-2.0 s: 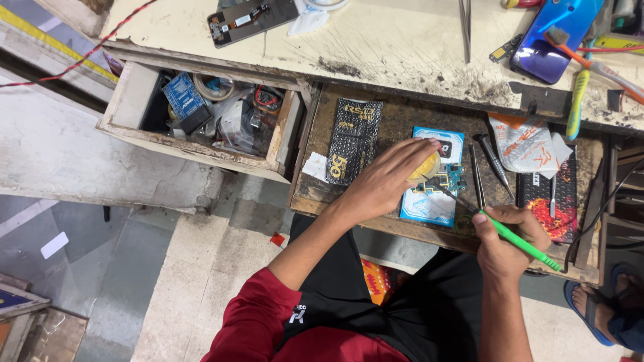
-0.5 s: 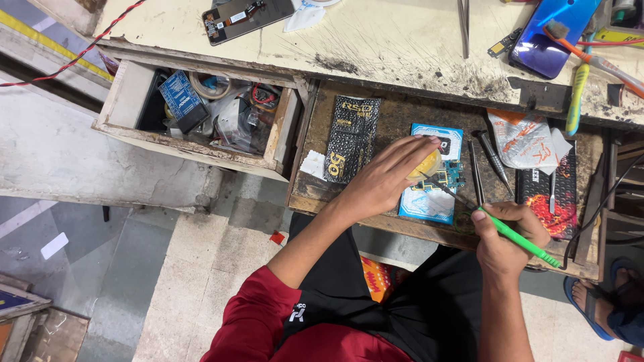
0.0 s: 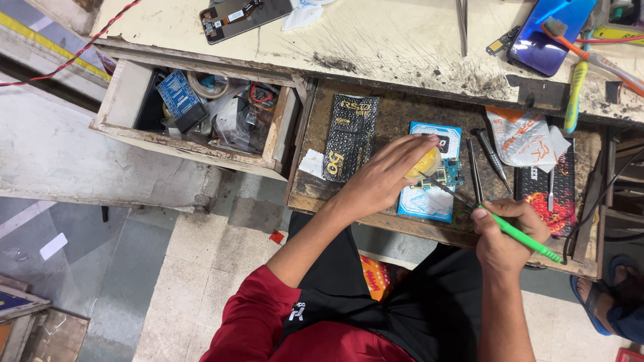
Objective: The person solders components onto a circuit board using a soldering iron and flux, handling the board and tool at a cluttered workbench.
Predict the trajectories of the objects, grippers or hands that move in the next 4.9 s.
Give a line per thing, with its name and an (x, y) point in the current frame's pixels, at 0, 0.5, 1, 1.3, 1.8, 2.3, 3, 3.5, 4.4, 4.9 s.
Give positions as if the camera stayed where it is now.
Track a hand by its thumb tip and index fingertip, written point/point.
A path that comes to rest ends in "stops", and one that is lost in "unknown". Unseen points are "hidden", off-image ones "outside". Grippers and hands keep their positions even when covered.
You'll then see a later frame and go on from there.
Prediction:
green soldering iron: (496, 221) (499, 226) (501, 228) (500, 229) (501, 231) (502, 229) (519, 214) (514, 210) (509, 218) (509, 219)
small tub of yellow flux: (424, 161) (410, 85) (401, 64) stops
blue-green phone circuit board: (439, 175) (439, 175) (439, 175) (439, 175) (429, 171) stops
left hand: (412, 179)/(434, 138) (424, 115)/(402, 44) (422, 104)/(392, 39) (417, 184)/(414, 142) (414, 191)/(414, 147) stops
right hand: (482, 209)/(491, 214) (488, 214)/(496, 223) (486, 214)/(496, 224) (487, 215)/(497, 226) (487, 217)/(496, 227) (489, 214)/(496, 225) (504, 197)/(514, 212) (501, 206)/(511, 204) (497, 218)/(508, 212) (496, 221)/(508, 213)

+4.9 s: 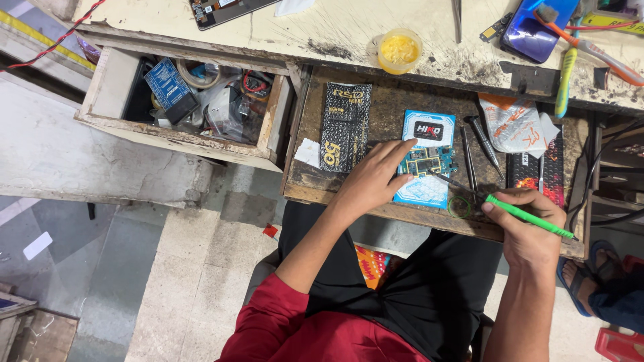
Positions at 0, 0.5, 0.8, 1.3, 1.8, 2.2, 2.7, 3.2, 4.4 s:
green soldering iron: (502, 205) (499, 211) (498, 211) (497, 210) (497, 211) (492, 214) (521, 198) (507, 210) (488, 219)
right hand: (490, 207)/(501, 199) (484, 216)/(495, 210) (482, 217)/(494, 213) (481, 216)/(493, 213) (481, 216)/(492, 212) (477, 217)/(489, 211) (504, 198)/(520, 195) (498, 203)/(510, 210) (479, 212)/(487, 219)

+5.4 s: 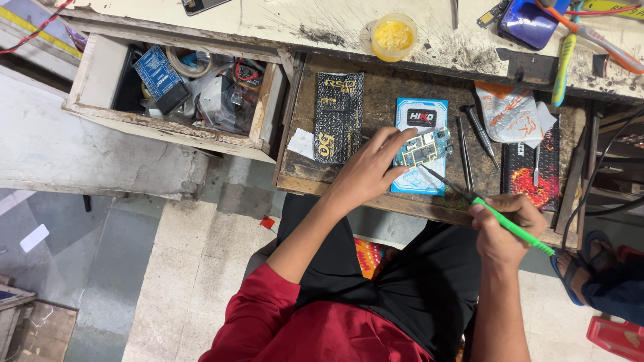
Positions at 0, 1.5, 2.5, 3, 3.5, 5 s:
green soldering iron: (489, 210) (477, 202) (476, 202) (476, 200) (476, 200) (482, 202)
blue-green phone circuit board: (423, 148) (424, 135) stops
left hand: (407, 170)/(412, 129) (396, 143)/(401, 113) (398, 144)/(403, 116) (400, 144)/(405, 117) stops
right hand: (480, 203)/(488, 212) (467, 192)/(476, 202) (466, 192)/(477, 203) (467, 191)/(476, 203) (467, 191)/(476, 201) (474, 195)/(485, 205)

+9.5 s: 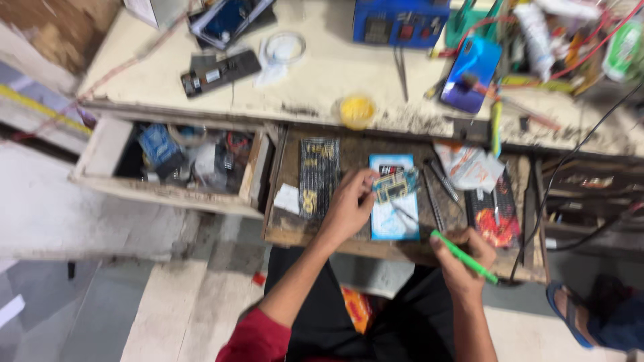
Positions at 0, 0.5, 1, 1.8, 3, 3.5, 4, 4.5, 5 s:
right hand: (439, 237)/(449, 244) (448, 235)/(460, 240) (450, 230)/(460, 226) (426, 233)/(439, 237) stops

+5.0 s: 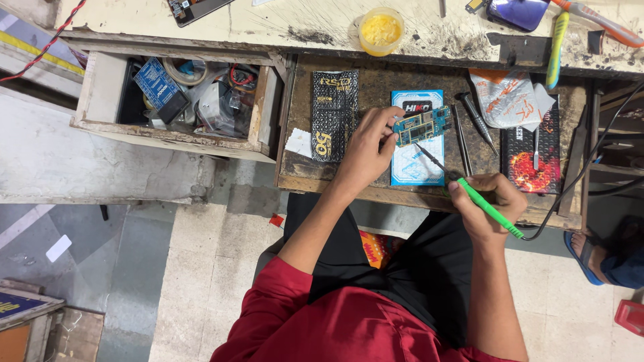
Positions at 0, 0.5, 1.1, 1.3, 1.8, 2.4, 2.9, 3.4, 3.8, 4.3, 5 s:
green soldering iron: (470, 191) (470, 191) (471, 192) (475, 191) (493, 180) (472, 169) (472, 170) (473, 172) (472, 172) (489, 165) (484, 166)
right hand: (456, 182)/(471, 187) (456, 183)/(470, 188) (457, 182)/(471, 188) (461, 182)/(474, 189) (476, 169)/(490, 181) (456, 159)/(471, 168) (456, 160)/(469, 171) (457, 160)/(470, 170) (457, 161)/(471, 170) (473, 158)/(494, 160) (482, 163)/(493, 167)

